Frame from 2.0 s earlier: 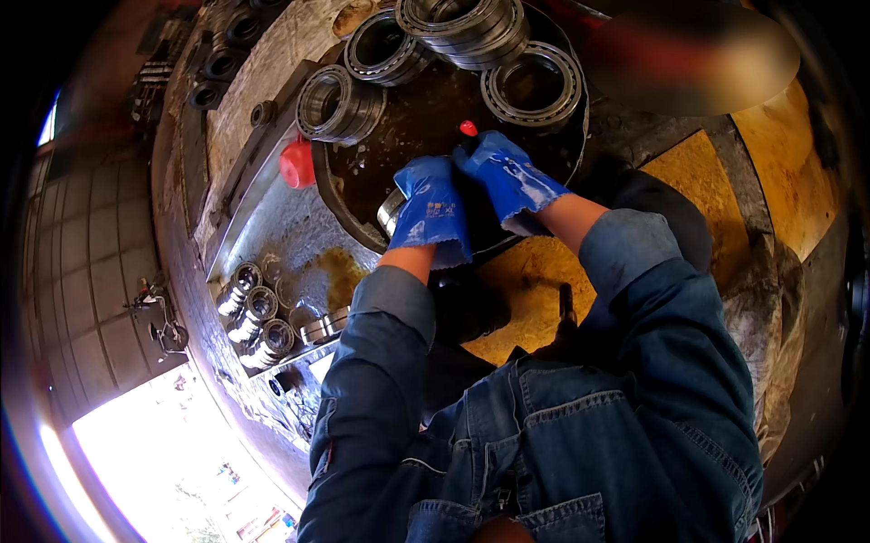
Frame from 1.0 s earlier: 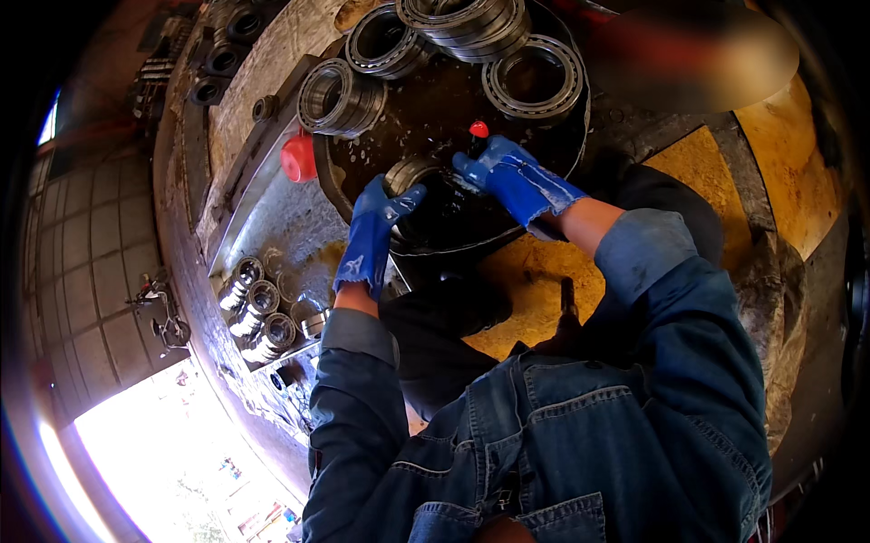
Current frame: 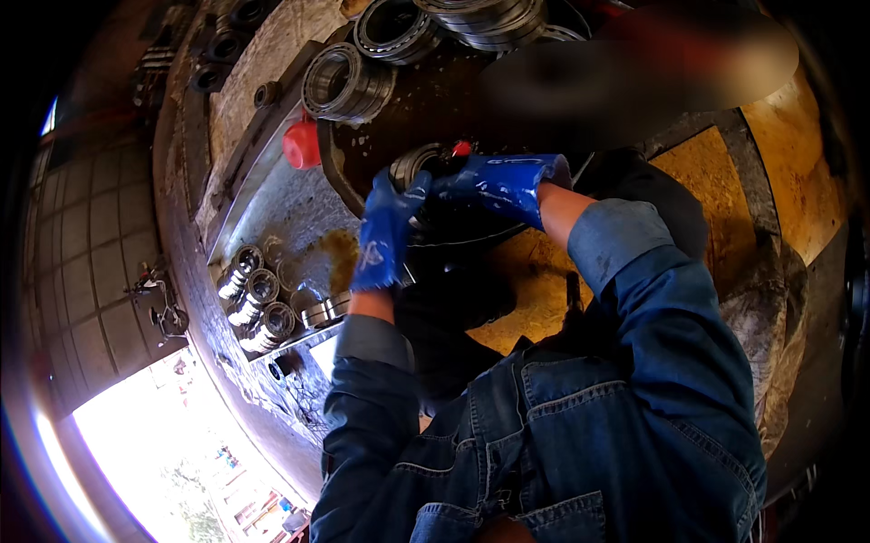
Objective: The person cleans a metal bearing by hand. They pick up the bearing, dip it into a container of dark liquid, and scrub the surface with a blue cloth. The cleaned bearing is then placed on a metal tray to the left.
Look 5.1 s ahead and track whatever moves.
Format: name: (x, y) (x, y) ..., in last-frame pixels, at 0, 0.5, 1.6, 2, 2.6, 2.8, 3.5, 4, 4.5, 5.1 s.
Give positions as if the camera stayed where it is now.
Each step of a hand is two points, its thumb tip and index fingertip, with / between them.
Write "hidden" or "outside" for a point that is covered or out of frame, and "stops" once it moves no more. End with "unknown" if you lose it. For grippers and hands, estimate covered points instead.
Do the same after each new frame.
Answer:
large steel roller bearing: (423, 176) (417, 201) (424, 174) (419, 198) (433, 178) (420, 199) (429, 177) (428, 185) (436, 197) (427, 183)
brush with red-tipped handle: (453, 157) (441, 224) (480, 140) (455, 161) (483, 140) (457, 161) (483, 107) (501, 127) (474, 152) (487, 146)
left hand: (433, 170)/(398, 161) (431, 151)/(402, 147) (438, 183)/(387, 177) (426, 142)/(401, 142) (431, 165)/(415, 158) (429, 161)/(420, 150) (432, 200)/(410, 164) (412, 200)/(416, 163) (415, 183)/(427, 167) (391, 178)/(384, 159)
right hand: (441, 179)/(438, 182) (462, 202)/(460, 193) (463, 167)/(460, 173) (455, 177)/(466, 178) (465, 167)/(466, 186) (455, 183)/(465, 185) (463, 113)/(468, 121) (479, 136)/(492, 143) (468, 164)/(478, 154) (477, 167)/(490, 164)

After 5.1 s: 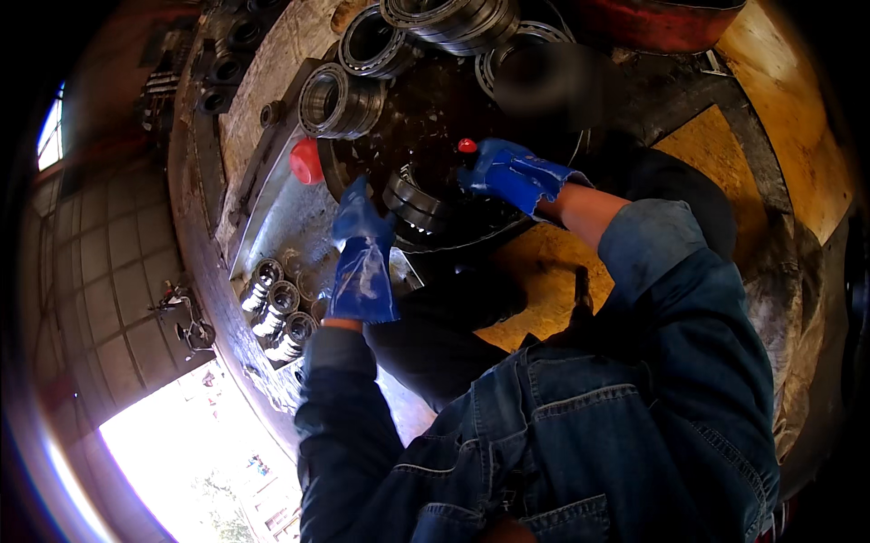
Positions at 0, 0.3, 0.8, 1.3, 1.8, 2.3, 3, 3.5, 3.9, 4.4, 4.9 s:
large steel roller bearing: (417, 198) (416, 189) (408, 192) (410, 203) (422, 198) (422, 196) (428, 195) (433, 193) (446, 184) (443, 178) (451, 184)
brush with red-tipped handle: (465, 156) (473, 138) (475, 140) (441, 155) (447, 146) (459, 228) (450, 174) (481, 167) (527, 175) (521, 172) (520, 169)
left hand: (382, 199)/(373, 181) (426, 188)/(425, 187) (441, 206)/(393, 198) (411, 219)/(394, 190) (389, 190)/(395, 184) (380, 182)/(396, 179) (381, 181)/(399, 177) (403, 171)/(414, 163) (398, 160)/(414, 153) (373, 176)/(395, 165) (384, 180)/(407, 169)
right hand: (457, 179)/(472, 173) (462, 150)/(478, 142) (471, 144)/(486, 137) (399, 179)/(405, 185) (436, 174)/(439, 174) (456, 235)/(453, 231) (439, 197)/(449, 203) (479, 182)/(491, 176) (521, 175)/(534, 171) (521, 177)/(532, 167) (519, 172)/(530, 163)

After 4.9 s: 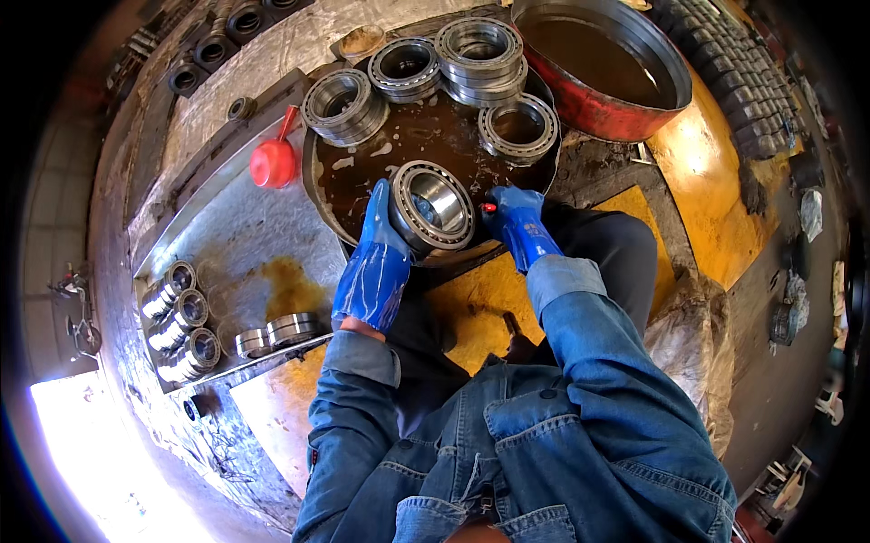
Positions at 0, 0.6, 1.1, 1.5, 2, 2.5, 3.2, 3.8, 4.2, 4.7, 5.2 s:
brush with red-tipped handle: (487, 209) (504, 207) stops
left hand: (381, 182)/(402, 180) (392, 178)/(412, 174) (398, 177)/(417, 170) stops

